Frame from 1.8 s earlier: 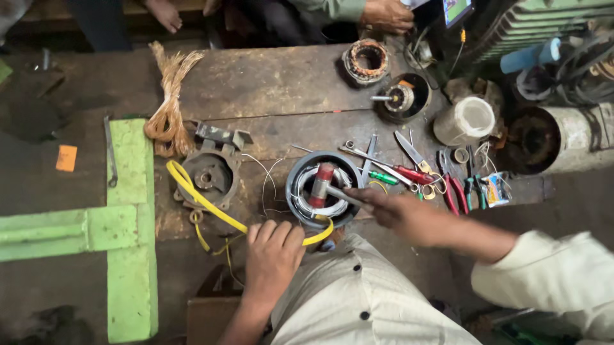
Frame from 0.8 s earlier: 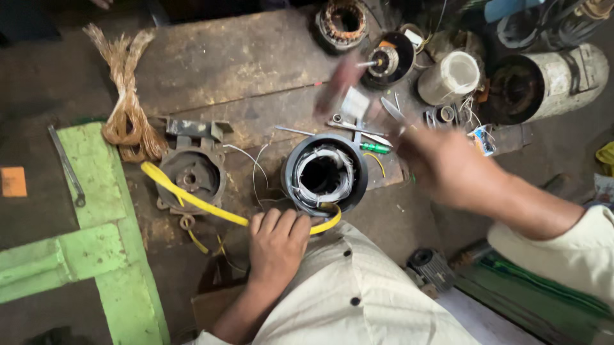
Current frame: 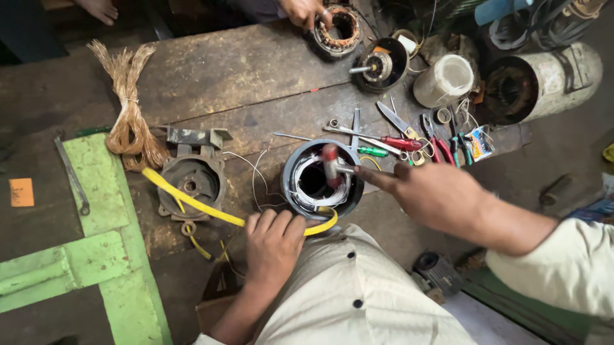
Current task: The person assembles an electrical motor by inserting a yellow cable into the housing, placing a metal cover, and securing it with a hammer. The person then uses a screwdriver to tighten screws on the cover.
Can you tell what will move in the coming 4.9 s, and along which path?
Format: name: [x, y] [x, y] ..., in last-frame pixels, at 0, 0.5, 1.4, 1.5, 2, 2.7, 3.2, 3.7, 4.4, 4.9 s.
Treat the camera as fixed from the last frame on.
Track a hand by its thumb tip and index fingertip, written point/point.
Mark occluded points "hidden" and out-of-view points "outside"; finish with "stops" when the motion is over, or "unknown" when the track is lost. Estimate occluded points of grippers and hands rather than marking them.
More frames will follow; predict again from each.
red-headed mallet with metal handle: [353, 171] [343, 168] [375, 180] [365, 184] [356, 167] [364, 152] [349, 130] [374, 142] stops
left hand: [305, 231]/[298, 230] [303, 231]/[297, 228] [320, 238]/[302, 220] [318, 234]/[288, 186] [301, 170]/[279, 161] [299, 169]/[275, 161] [302, 166]/[292, 137] [299, 156]/[296, 137] [298, 161]/[299, 144] [298, 164]/[301, 147]
right hand: [409, 188]/[353, 163] [398, 193]/[352, 169] [424, 207]/[393, 185] [425, 200]/[382, 193] [414, 153]/[370, 166] [421, 138]/[381, 150] [379, 141]/[361, 126] [333, 169]/[335, 131] [324, 165]/[322, 152] [322, 157]/[322, 146]

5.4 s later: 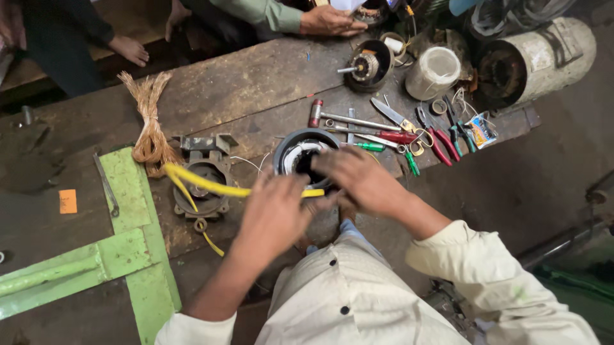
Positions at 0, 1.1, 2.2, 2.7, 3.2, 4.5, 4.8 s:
yellow cable: [223, 190] [232, 192] [232, 192] [232, 192] [232, 192] [228, 160] [241, 156]
dark blue-grey ring collar: [308, 163] [303, 171] [315, 172] [359, 187] [353, 228] hidden hidden
left hand: [313, 197]/[300, 170] [335, 213]/[325, 213] [363, 181]/[359, 178] [378, 223]/[358, 209] [399, 252]/[384, 256] [202, 217]/[187, 216] [206, 231]/[213, 234]
right hand: [329, 200]/[316, 162] [324, 157]/[339, 149] [343, 149]/[352, 164] [380, 155]/[360, 166] [385, 229]/[390, 236] [389, 218]/[386, 197] [387, 229]/[387, 210]

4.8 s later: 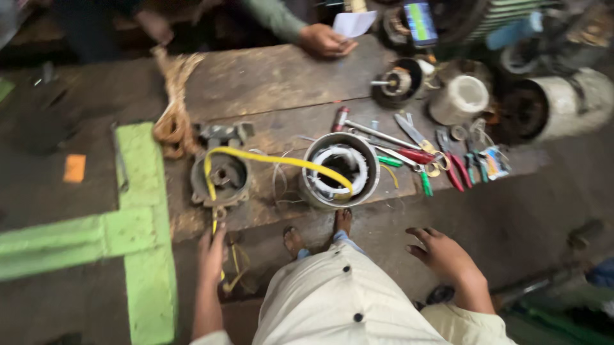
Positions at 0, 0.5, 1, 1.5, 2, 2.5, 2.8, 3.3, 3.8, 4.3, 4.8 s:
yellow cable: [264, 158] [254, 156] [251, 152] [259, 140] [271, 148] [267, 154] [260, 162] [264, 153] [269, 167] [274, 163] [238, 181]
left hand: [221, 227]/[226, 232] [223, 203]/[227, 214] [248, 230]/[255, 244] [249, 210]/[260, 215] [253, 217]/[250, 228] [240, 218]/[238, 233] [234, 229]/[236, 245] [230, 227]/[230, 245] [246, 232]/[248, 239] [237, 229]/[249, 233] [242, 218]/[246, 227]
right hand: [408, 250]/[408, 231] [395, 264]/[396, 246] [431, 300]/[431, 281] [415, 309]/[413, 288] [383, 303]/[382, 280] [343, 278]/[346, 256] [315, 272]/[316, 245] [283, 256]/[289, 227] [309, 256]/[313, 238] [301, 266]/[306, 243] [258, 222]/[242, 189]

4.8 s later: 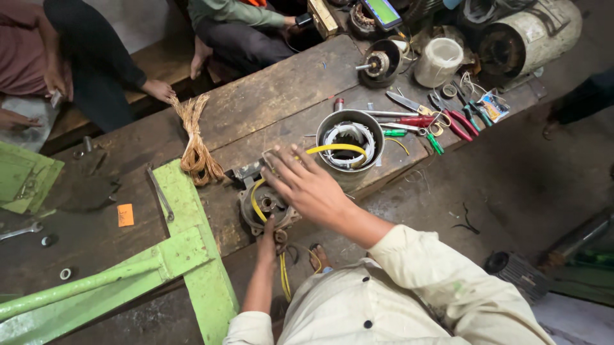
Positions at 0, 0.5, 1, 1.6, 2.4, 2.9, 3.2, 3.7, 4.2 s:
yellow cable: [261, 182] [286, 202] [270, 188] [267, 188] [287, 186] [274, 152] [286, 173] [293, 181] [298, 185]
left hand: [273, 218]/[279, 226] [265, 224]/[272, 234] [265, 240]/[270, 240] [271, 250]/[266, 253] [263, 248]/[262, 247] [264, 248]/[257, 242] [257, 239]/[254, 234] [255, 230]/[256, 225] [259, 230]/[263, 228]
right hand: [288, 192]/[268, 166] [305, 206]/[300, 199] [289, 187]/[276, 176] [278, 192]/[272, 186] [266, 216]/[270, 216] [254, 179]/[255, 177] [270, 199]/[265, 194] [277, 207]/[273, 201] [280, 209]/[275, 203]

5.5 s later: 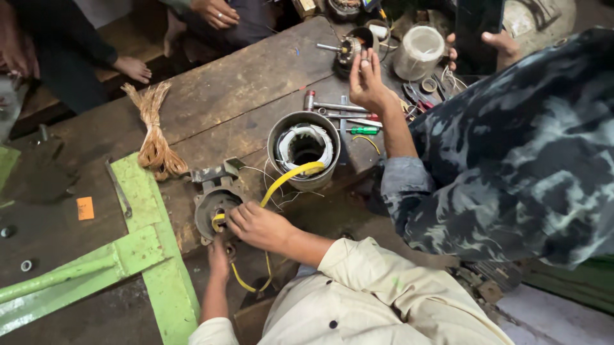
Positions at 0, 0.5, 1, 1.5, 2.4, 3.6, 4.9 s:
yellow cable: [264, 201] [260, 184] [238, 149] [234, 176] [245, 168] [250, 157] [266, 182]
grey metal motor cover with bracket: [219, 209] [219, 209] [219, 209] [219, 209] [224, 204] [226, 220] [204, 240]
left hand: [220, 230]/[231, 238] [222, 227]/[230, 237] [234, 245]/[239, 239] [243, 239]/[247, 237] [238, 228]/[229, 225] [241, 253]/[222, 244] [232, 278]/[202, 262]
right hand: [245, 229]/[232, 211] [239, 217]/[232, 204] [211, 180]/[208, 174] [246, 179]/[227, 163] [251, 213]/[265, 196] [208, 173]/[209, 160] [169, 234]/[175, 221]

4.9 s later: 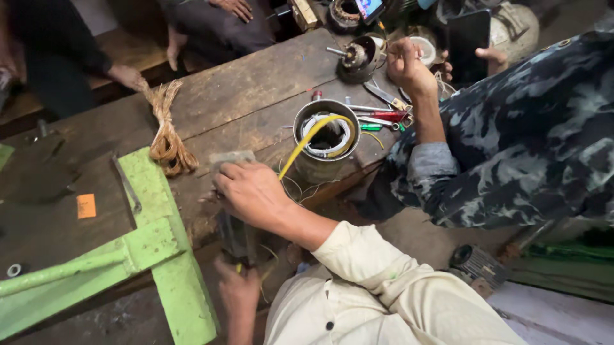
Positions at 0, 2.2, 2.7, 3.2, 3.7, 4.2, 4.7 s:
yellow cable: [283, 172] hidden [302, 283] [347, 189] [356, 153] [308, 152] [307, 155]
grey metal motor cover with bracket: [238, 216] [334, 117] [322, 120] [326, 119] [333, 113] [328, 102] [325, 103]
right hand: [216, 200]/[222, 187] [363, 39]/[353, 63] [335, 48]/[329, 73] [327, 47]/[326, 77] [309, 52]/[309, 78] [365, 74]/[356, 87] [366, 69]/[358, 87]

